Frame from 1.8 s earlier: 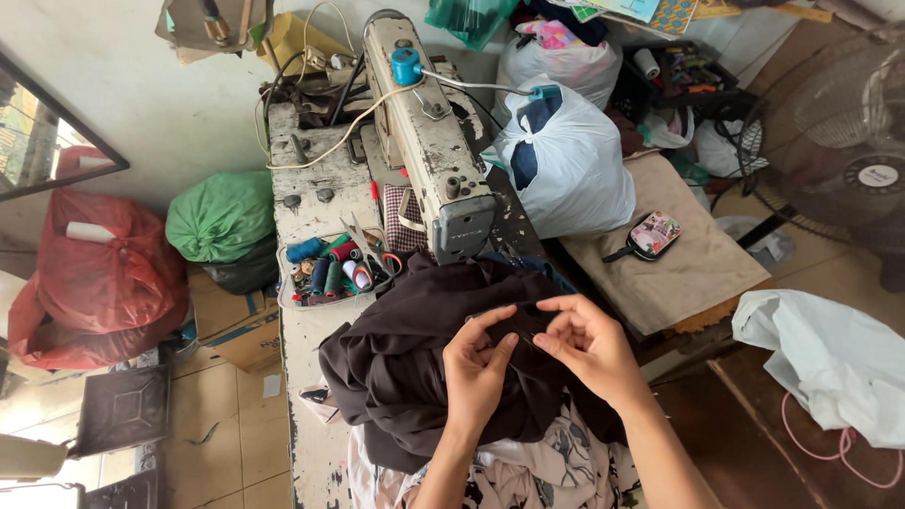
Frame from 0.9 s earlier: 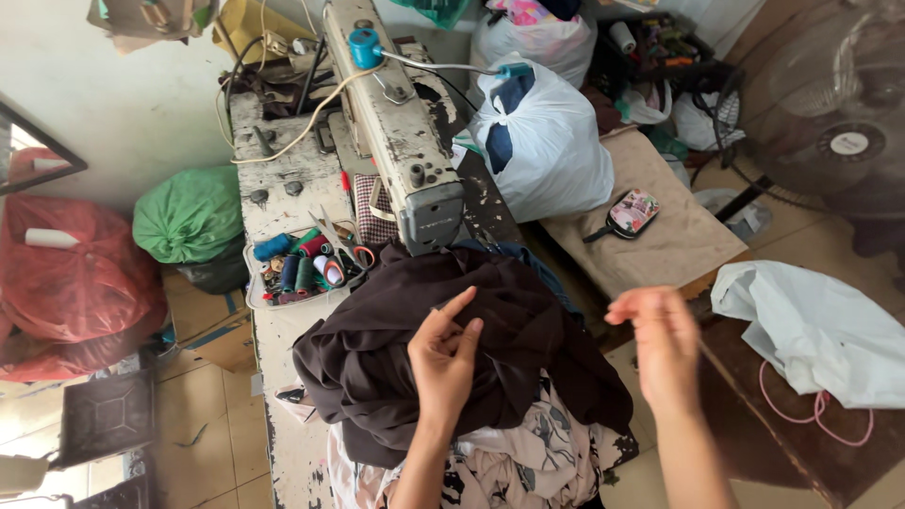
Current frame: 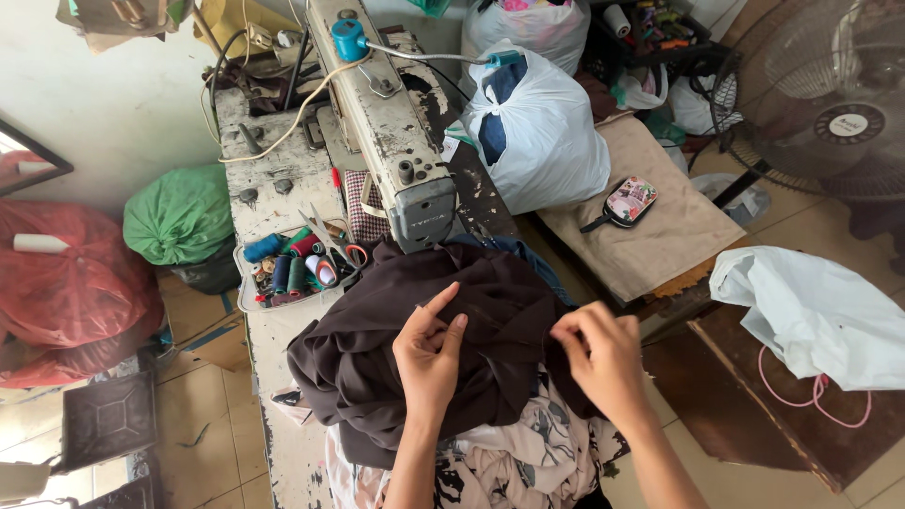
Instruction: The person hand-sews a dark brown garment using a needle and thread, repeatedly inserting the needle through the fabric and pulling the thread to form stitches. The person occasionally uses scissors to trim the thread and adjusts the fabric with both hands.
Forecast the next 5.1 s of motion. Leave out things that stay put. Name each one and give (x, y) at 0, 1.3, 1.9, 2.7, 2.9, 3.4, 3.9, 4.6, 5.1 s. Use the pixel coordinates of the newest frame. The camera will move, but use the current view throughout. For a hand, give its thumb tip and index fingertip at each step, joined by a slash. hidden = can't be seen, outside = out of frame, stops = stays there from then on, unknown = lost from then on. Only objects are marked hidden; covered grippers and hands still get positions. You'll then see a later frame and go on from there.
dark brown garment: (431, 342) (435, 343) (447, 348) (436, 345) (431, 346) (426, 345) (427, 353) (421, 361) (408, 352)
sewing needle with thread: (552, 332) (549, 322) (660, 312) (491, 348) (468, 350) (453, 370) (449, 379) (423, 365) (454, 329)
left hand: (464, 318)/(452, 287) (454, 314)/(438, 284) (433, 313)/(423, 306) (452, 331)/(439, 312) (447, 335)/(435, 318) (432, 353)/(415, 335) (437, 368)/(412, 352) (416, 354)/(416, 347) (437, 347)/(434, 334)
right hand: (554, 332)/(560, 329) (550, 324)/(557, 325) (725, 281)/(709, 296) (508, 356)/(511, 352) (472, 359)/(477, 356) (466, 387)/(467, 382) (456, 389)/(465, 389) (433, 369)/(438, 364) (460, 310)/(468, 321)

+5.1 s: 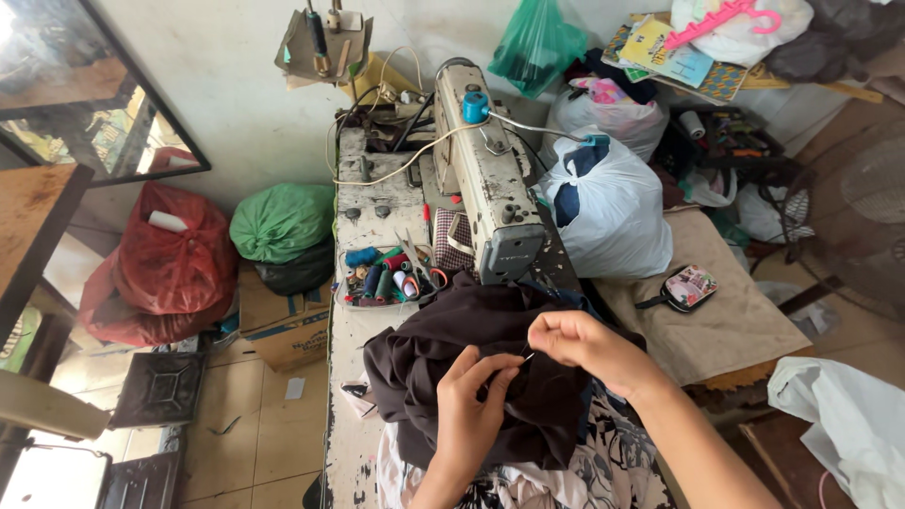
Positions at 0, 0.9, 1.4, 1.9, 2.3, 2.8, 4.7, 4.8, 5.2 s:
sewing needle with thread: (529, 356) (529, 357) (527, 343) (544, 342) (551, 334) (607, 306) hidden hidden hidden
left hand: (514, 367)/(514, 354) (511, 362)/(516, 359) (524, 354)/(527, 352) (543, 357)/(542, 349) (540, 362)/(538, 349) (535, 367)/(505, 347) (470, 359)/(464, 345) (461, 369)/(441, 347) (405, 346)/(431, 362)
right hand: (535, 342)/(539, 353) (540, 370)/(551, 378) (546, 401)/(554, 407) (549, 339)/(551, 338) (554, 324)/(554, 323) (611, 295)/(623, 295) unknown

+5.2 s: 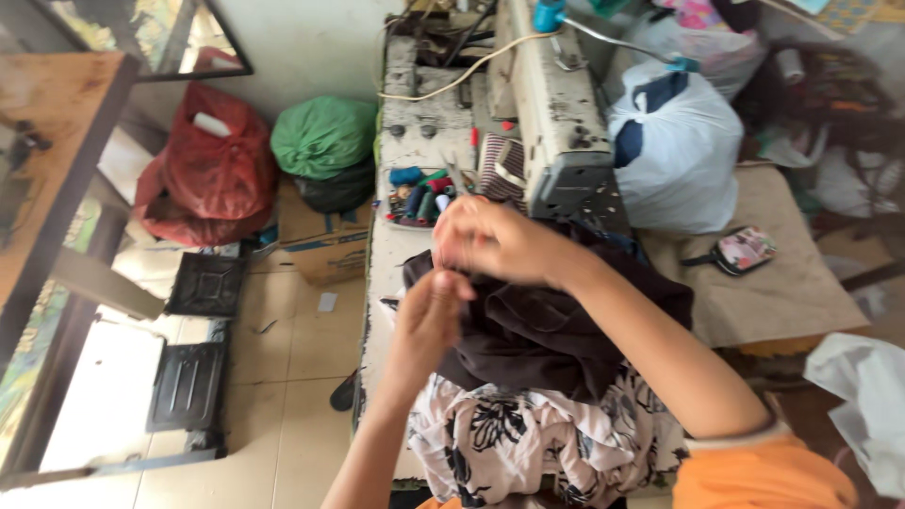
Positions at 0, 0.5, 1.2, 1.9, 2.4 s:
dark brown garment: (537, 318) (537, 318) (540, 302) (536, 298) (546, 313)
scissors with black and orange handles: (461, 187) (462, 189) (634, 340) (545, 347) (534, 274)
left hand: (448, 270)/(472, 290) (458, 298)/(430, 305) (511, 299)/(484, 296) (500, 331)/(458, 330) (471, 328)/(444, 313)
right hand: (454, 256)/(454, 259) (461, 212)/(473, 194) (667, 368)/(615, 369) (552, 357)/(544, 376) (536, 302)/(539, 275)

